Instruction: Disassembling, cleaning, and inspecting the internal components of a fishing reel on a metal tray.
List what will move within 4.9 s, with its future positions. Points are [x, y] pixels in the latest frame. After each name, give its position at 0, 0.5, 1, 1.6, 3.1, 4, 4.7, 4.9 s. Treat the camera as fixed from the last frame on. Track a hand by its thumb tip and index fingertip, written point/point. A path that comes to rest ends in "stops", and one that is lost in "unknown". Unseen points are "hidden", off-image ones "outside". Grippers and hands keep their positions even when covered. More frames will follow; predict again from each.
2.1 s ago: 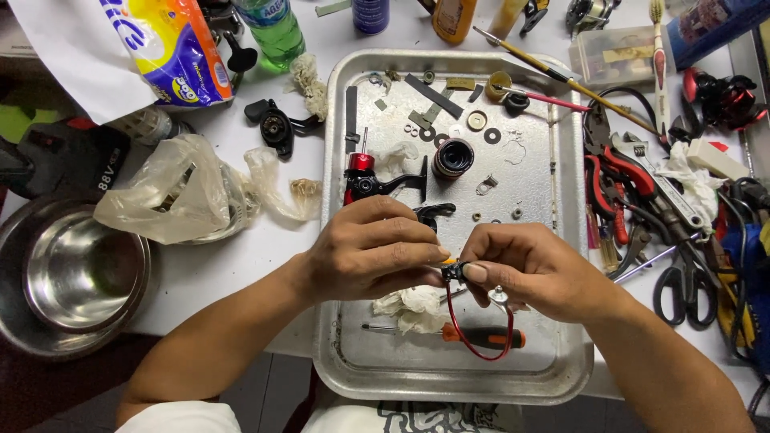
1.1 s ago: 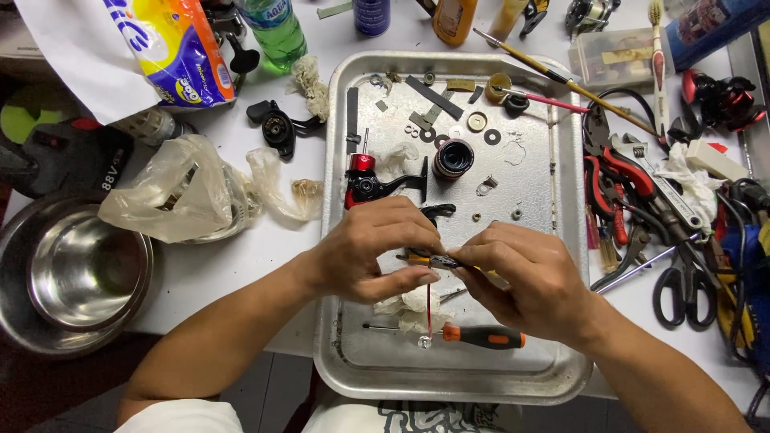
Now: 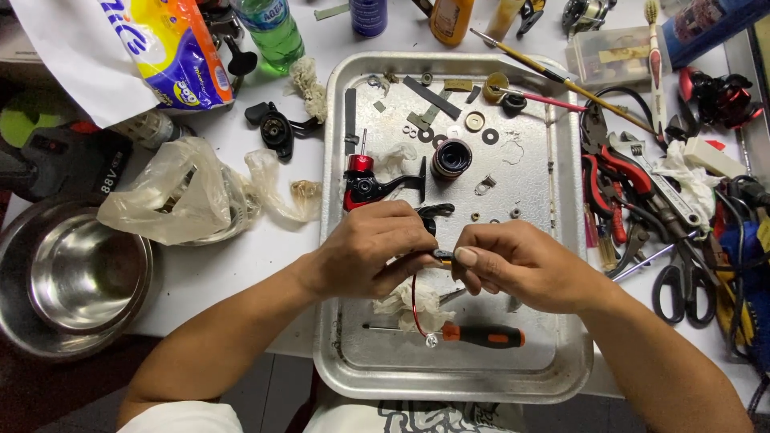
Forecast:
red bail wire with black arm and silver end: [417, 301] [420, 274] [422, 261] [424, 249] [496, 168] [492, 181] [469, 224] [468, 226]
crumpled white tissue: [411, 307] [411, 307] [411, 307] [411, 307] [450, 313] [442, 340] [459, 340] [449, 333]
left hand: [437, 255]/[438, 252] [427, 227]/[420, 227] [417, 215]/[413, 217] [418, 213]/[417, 211] [438, 322]/[441, 319] [446, 326]/[449, 325] [432, 361]/[463, 336] [448, 301]/[447, 292]
right hand: [462, 252]/[461, 281] [471, 241]/[452, 238] [453, 287]/[432, 276] [440, 280]/[427, 280] [545, 192]/[520, 204] [542, 204]/[515, 216] [527, 242]/[502, 269] [534, 240]/[507, 266]

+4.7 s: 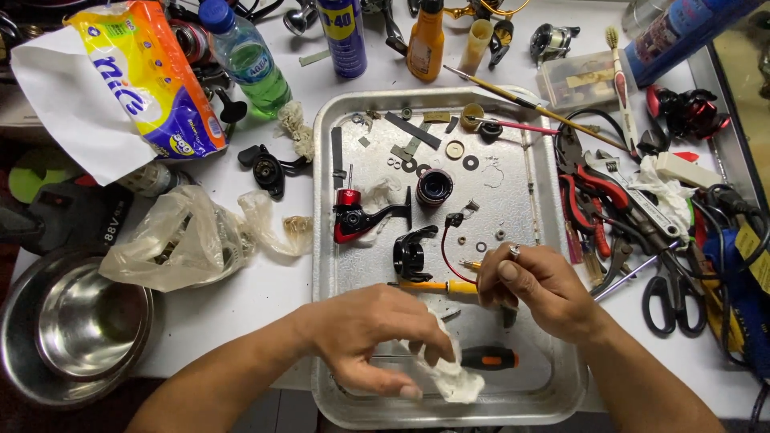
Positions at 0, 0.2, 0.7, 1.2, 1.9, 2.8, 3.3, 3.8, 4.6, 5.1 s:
red bail wire with black arm and silver end: [449, 253] [448, 255] [441, 275] [438, 276] [415, 331] [388, 307] [371, 269] [367, 252] stops
small pink-handled brush: [520, 126] [520, 126] [520, 126] [520, 126] [520, 126] [520, 126] [512, 121] [513, 76] [492, 86] [494, 84]
left hand: [416, 392]/[448, 364] [432, 330]/[432, 320] [443, 311]/[430, 299] [418, 296]/[424, 295] [440, 299]/[441, 293] [412, 256]/[421, 247] [389, 227]/[398, 223] [383, 218]/[385, 211] stops
right hand: [503, 268]/[485, 294] [509, 266]/[489, 291] [491, 310]/[448, 314] [468, 281]/[461, 276] [454, 303]/[458, 293] [500, 248]/[481, 238] [521, 125]/[531, 117] [524, 96]/[515, 90] [487, 94]/[485, 91] [489, 92]/[487, 92]

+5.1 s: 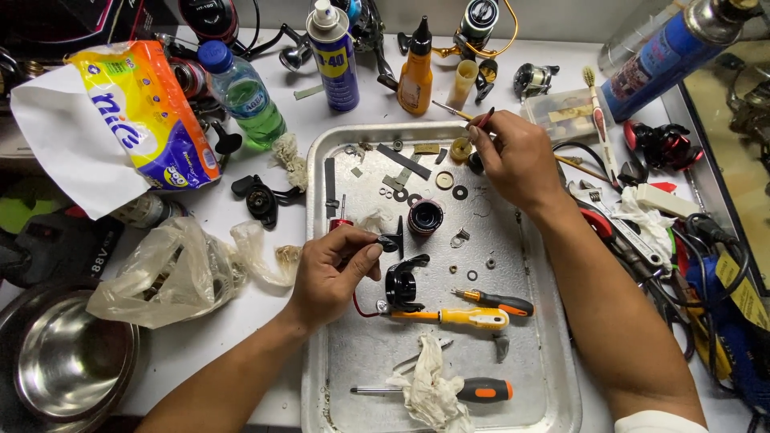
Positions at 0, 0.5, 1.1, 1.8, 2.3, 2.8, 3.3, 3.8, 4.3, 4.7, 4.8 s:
red bail wire with black arm and silver end: [361, 289] [361, 286] [361, 287] [361, 287] [361, 287] [360, 286] [370, 283] [377, 274] [384, 279] stops
small pink-handled brush: [480, 123] [482, 124] [486, 125] [493, 127] [492, 131] [505, 119] [486, 216] [436, 247] [430, 249] [434, 248] [437, 249]
left hand: [374, 249]/[381, 245] [374, 247]/[382, 245] [375, 248]/[382, 246] [374, 249]/[383, 246] [374, 248]/[381, 246] [374, 247]/[382, 245] [377, 252]/[377, 261] [379, 257]/[374, 270] [381, 260]/[371, 273] stops
right hand: [476, 130]/[474, 130] [477, 132]/[473, 129] [477, 135]/[483, 133] [481, 126]/[490, 133] [481, 135]/[480, 130] [494, 120]/[490, 119] [467, 222]/[472, 211] [426, 255]/[423, 243] [420, 253]/[424, 246] [426, 252]/[430, 246] [432, 250]/[435, 248]

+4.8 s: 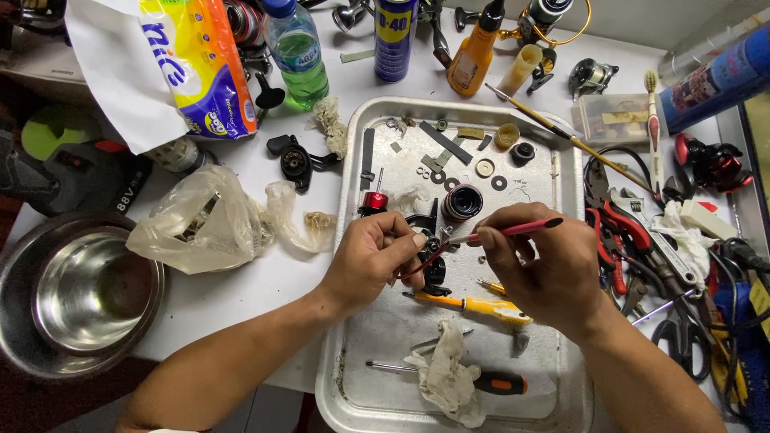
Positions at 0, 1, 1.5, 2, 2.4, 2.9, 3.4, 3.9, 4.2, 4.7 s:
red bail wire with black arm and silver end: [425, 260] [425, 259] [424, 257] [425, 258] [431, 263] [425, 256] [418, 245] [420, 246] [427, 253] [428, 256]
small pink-handled brush: [505, 232] [491, 241] [481, 261] [487, 255] [481, 265] [481, 261] [483, 268] [495, 289] [495, 277] [487, 278]
left hand: [423, 239]/[409, 254] [427, 240]/[423, 255] [425, 240]/[420, 254] [427, 240]/[422, 255] [430, 242]/[426, 257] [429, 242]/[424, 257] [419, 236]/[412, 255] [422, 237]/[412, 255] [428, 245]/[417, 260] [429, 246]/[417, 261]
right hand: [487, 234]/[489, 232] [469, 239]/[463, 237] [462, 258]/[454, 256] [469, 248]/[457, 249] [457, 257]/[453, 257] [456, 255]/[452, 256] [467, 264]/[459, 257] [465, 293]/[459, 275] [478, 266]/[461, 262] [464, 273]/[460, 262]

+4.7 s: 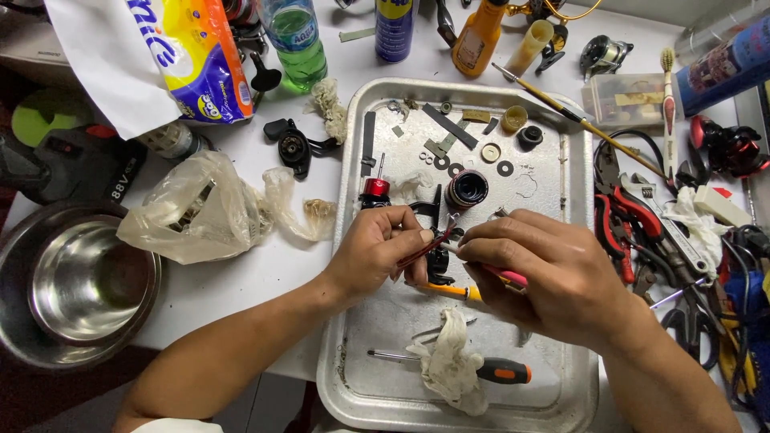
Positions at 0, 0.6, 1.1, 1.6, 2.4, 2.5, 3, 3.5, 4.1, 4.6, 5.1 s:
red bail wire with black arm and silver end: [431, 245] [435, 252] [435, 254] [431, 249] [411, 245] [411, 243] [409, 242] [410, 242] [422, 241] stops
small pink-handled brush: [493, 269] [489, 266] [491, 259] [498, 265] [611, 120] [592, 118] [549, 123] [555, 120] [557, 178] [491, 223] [491, 229]
right hand: [469, 264]/[465, 252] [461, 262]/[468, 252] [463, 257]/[473, 253] [477, 265]/[469, 260] [592, 114]/[589, 113] [575, 114]/[576, 110] [537, 124]/[533, 114] [545, 120]/[537, 112] [532, 183]/[529, 184] [467, 230]/[473, 221] [465, 235]/[469, 226]

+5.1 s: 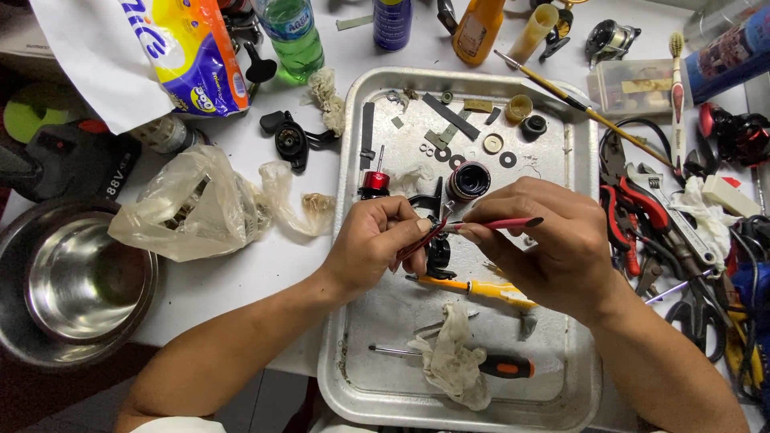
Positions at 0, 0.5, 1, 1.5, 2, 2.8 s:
red bail wire with black arm and silver end: [425, 237] [421, 232] [439, 246] [434, 242] [436, 246] [432, 238]
small pink-handled brush: [493, 224] [483, 245] [491, 240] [494, 232] [494, 231] [494, 243]
right hand: [466, 231]/[471, 221] [453, 245]/[460, 235] [459, 241]/[477, 236] [468, 232]/[482, 230] [463, 231]/[481, 229] [463, 241]/[477, 239]

